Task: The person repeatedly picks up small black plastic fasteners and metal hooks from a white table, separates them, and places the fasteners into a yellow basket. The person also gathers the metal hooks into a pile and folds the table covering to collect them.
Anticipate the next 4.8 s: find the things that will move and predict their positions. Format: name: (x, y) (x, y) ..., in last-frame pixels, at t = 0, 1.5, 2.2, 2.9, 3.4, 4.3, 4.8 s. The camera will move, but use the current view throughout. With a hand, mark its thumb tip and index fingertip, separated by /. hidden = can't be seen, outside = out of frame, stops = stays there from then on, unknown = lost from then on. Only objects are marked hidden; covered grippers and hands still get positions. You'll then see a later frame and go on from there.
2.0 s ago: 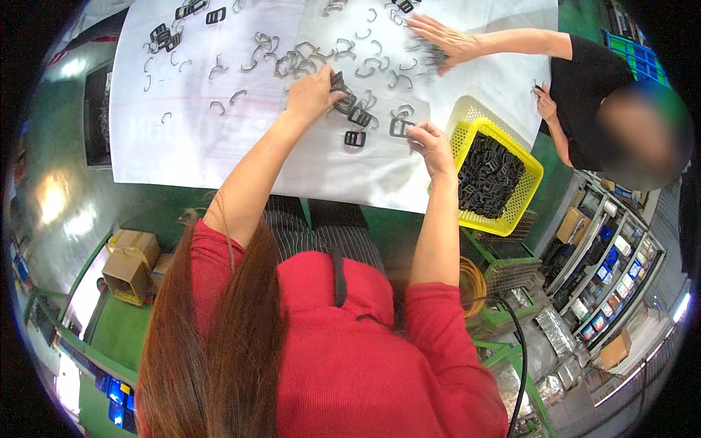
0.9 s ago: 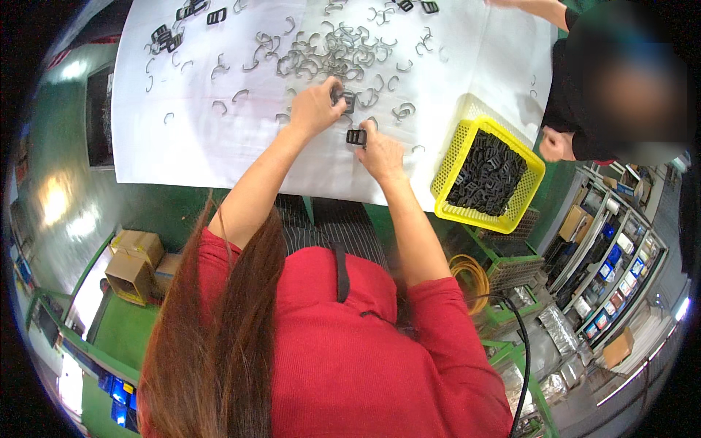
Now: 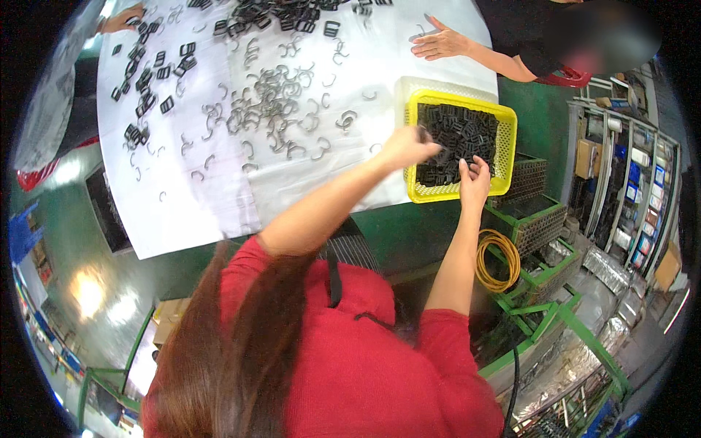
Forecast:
pile of metal hooks: (268, 104) (230, 122) (206, 133) (206, 152) (161, 173) (160, 172) (121, 210)
left hand: (432, 149)/(418, 142) (178, 171)/(165, 169) (182, 171)/(166, 171) (182, 168)/(168, 167) (176, 193)/(163, 184) (147, 161)/(137, 150) (139, 216)/(130, 208)
right hand: (461, 160)/(474, 157) (263, 69)/(274, 46) (183, 107)/(177, 87) (286, 118)/(295, 99) (213, 81)/(218, 66) (192, 169)/(197, 146) (137, 200)/(131, 185)

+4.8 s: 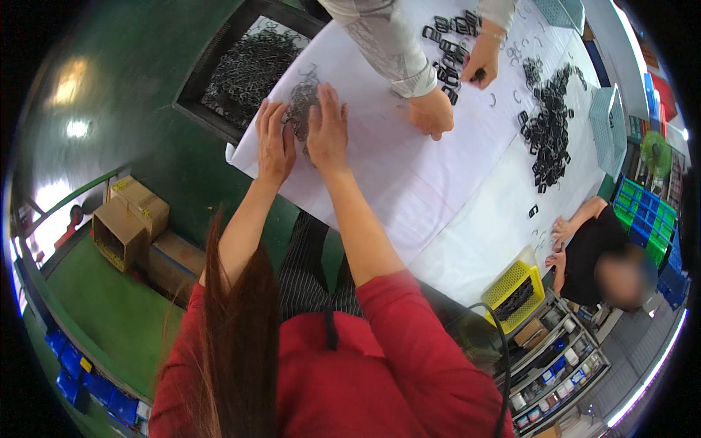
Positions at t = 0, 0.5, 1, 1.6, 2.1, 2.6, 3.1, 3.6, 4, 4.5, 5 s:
pile of metal hooks: (303, 104) (273, 91) hidden hidden hidden hidden hidden hidden hidden hidden hidden
bunch of black buckles: hidden hidden hidden hidden (548, 164) (513, 194) (507, 229) (497, 213) (502, 214) (510, 228) (510, 228)
black plastic buckle: hidden hidden hidden hidden hidden hidden hidden hidden hidden (553, 267) (539, 295)
left hand: (294, 127)/(297, 108) (323, 112)/(337, 93) (326, 156)/(329, 126) (452, 224)/(472, 197) (414, 174)/(434, 161) (462, 184)/(474, 169) (488, 202)/(500, 199) (496, 182)/(489, 178) (494, 180)/(485, 180) (495, 190)/(491, 189) (481, 192)/(477, 188)
right hand: (317, 112)/(326, 91) (422, 201)/(419, 193) (480, 243)/(491, 239) (476, 213)/(489, 199) (544, 147)/(559, 145) (508, 192)/(516, 180) (508, 235)/(513, 233) (509, 212)/(521, 212) (495, 214)/(503, 212) (503, 240)/(504, 228) (485, 260)/(489, 253)

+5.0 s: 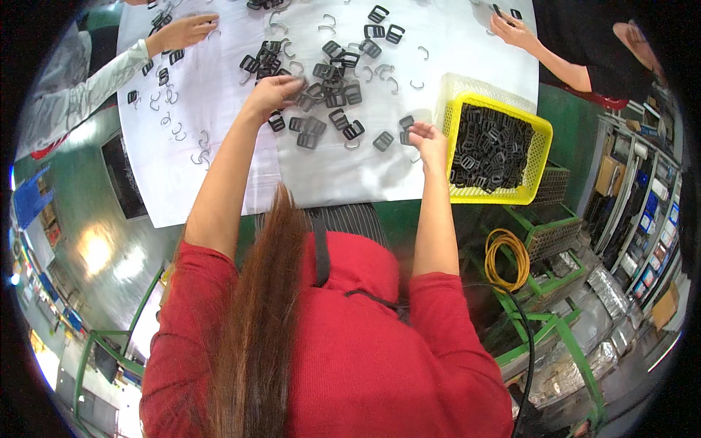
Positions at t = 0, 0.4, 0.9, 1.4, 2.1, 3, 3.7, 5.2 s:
black plastic buckle: (383, 141) (383, 141) (383, 141) (383, 141) (358, 160) hidden hidden hidden
black plastic buckle: (353, 130) (353, 130) (353, 130) (353, 130) (353, 130) (353, 130) (341, 121) hidden
left hand: (299, 85)/(303, 82) (337, 66)/(325, 62) (317, 50)/(317, 51) (422, 108)/(415, 106) (342, 61)/(338, 41) (309, 60)/(307, 64) (315, 81)/(302, 73) (242, 62)/(243, 70)
right hand: (410, 133)/(414, 121) (403, 119)/(417, 126) (390, 135)/(406, 136) (368, 146)/(377, 149) (352, 165)/(370, 149) (350, 99)/(371, 87) (342, 126)/(352, 112) (292, 51)/(308, 46)

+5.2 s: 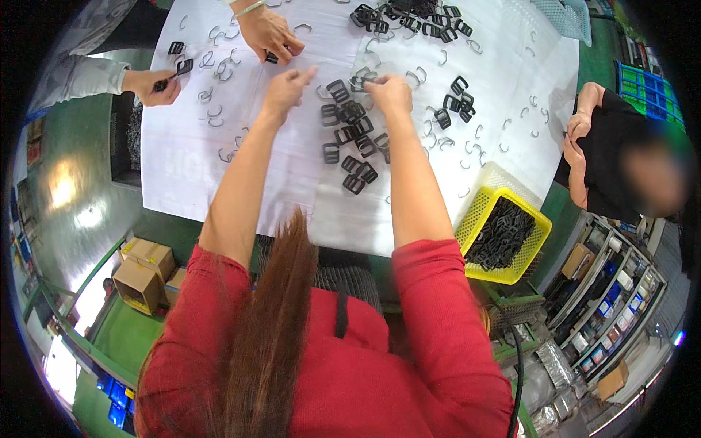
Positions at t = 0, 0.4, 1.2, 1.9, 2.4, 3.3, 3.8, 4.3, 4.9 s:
handful of black buckles: (367, 81) (408, 123) (402, 142) (385, 141) (357, 128) (396, 151) (387, 139) (379, 127) (375, 146)
handful of black buckles: hidden (339, 91) (305, 115) (305, 142) (322, 142) (385, 147) (324, 104) (331, 128) (322, 152)
left hand: (319, 74)/(312, 80) (344, 96)/(330, 81) (314, 93)/(318, 95) (325, 131)/(320, 128) (332, 149)/(321, 141) (385, 151)/(393, 133) (327, 100)/(325, 98) (335, 127)/(318, 122) (344, 143)/(342, 138)
right hand: (366, 84)/(380, 85) (408, 125)/(416, 129) (401, 123)/(400, 124) (372, 129)/(377, 124) (356, 135)/(366, 128) (393, 165)/(401, 152) (382, 160)/(393, 152) (380, 136)/(389, 131) (406, 175)/(412, 169)

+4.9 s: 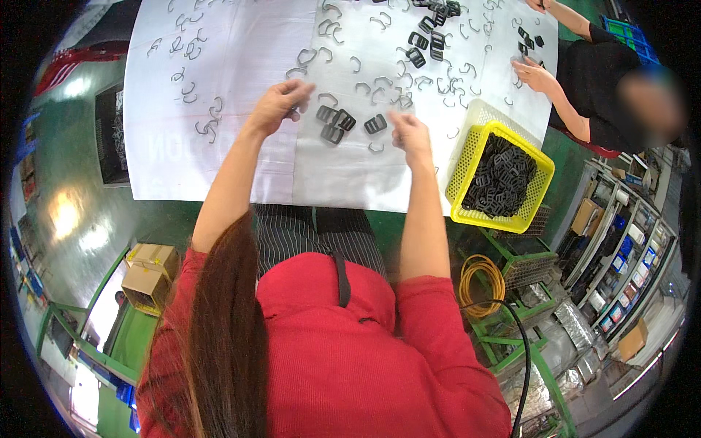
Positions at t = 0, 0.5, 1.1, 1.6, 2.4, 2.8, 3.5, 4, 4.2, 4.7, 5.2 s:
handful of black buckles: (351, 98) (351, 114) (507, 170) hidden hidden hidden hidden hidden hidden hidden hidden
handful of black buckles: (294, 107) (299, 124) (346, 131) hidden hidden hidden hidden hidden hidden hidden hidden
bunch of black buckles: hidden hidden hidden hidden (419, 36) (427, 8) (377, 54) (424, 85) (430, 97) hidden hidden
handful of black buckles: hidden hidden hidden hidden hidden hidden hidden (336, 64) (331, 61) (368, 71) (334, 70)
left hand: (314, 94)/(313, 92) (312, 138)/(312, 123) (350, 140)/(343, 130) (514, 200)/(516, 186) (277, 91)/(262, 76) (266, 90)/(247, 80) (266, 61)/(267, 48) (337, 68)/(337, 50) (331, 69)/(335, 54) (365, 64)/(356, 63) (356, 61)/(352, 63)
right hand: (386, 120)/(394, 116) (342, 129)/(356, 117) (493, 173)/(510, 172) (412, 177)/(430, 164) (378, 78)/(397, 61) (404, 19)/(412, 12) (372, 55)/(374, 37) (424, 78)/(422, 82) (427, 101)/(429, 103) (419, 125)/(420, 124) (417, 113)/(417, 109)

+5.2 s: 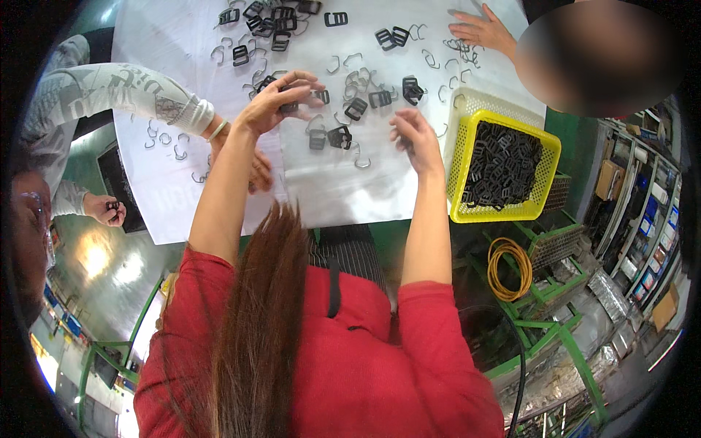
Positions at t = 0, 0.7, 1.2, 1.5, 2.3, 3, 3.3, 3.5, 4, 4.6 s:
handful of black buckles: (298, 101) (306, 115) (358, 107) (362, 100) hidden hidden hidden hidden hidden hidden
handful of black buckles: (405, 142) (385, 120) (422, 97) (442, 108) hidden hidden hidden hidden hidden hidden
black plastic buckle: hidden hidden hidden hidden (336, 136) (342, 154) (333, 164) (282, 149) (275, 134) hidden
handful of black buckles: hidden hidden hidden hidden hidden (292, 81) (301, 87) (346, 47) (391, 40) (414, 47)
left hand: (316, 87)/(315, 87) (319, 100)/(321, 106) (367, 114)/(354, 106) (365, 100)/(367, 102) (339, 139)/(330, 123) (334, 160)/(336, 147) (327, 171)/(329, 159) (294, 153)/(296, 147) (289, 126)/(275, 114) (370, 37)/(360, 21)
right hand: (396, 121)/(396, 115) (377, 127)/(392, 119) (415, 99)/(423, 97) (439, 108)/(443, 115) (366, 140)/(375, 130) (288, 92)/(292, 84) (300, 91)/(306, 78) (338, 63)/(346, 46) (385, 54)/(391, 40) (413, 56)/(418, 37)

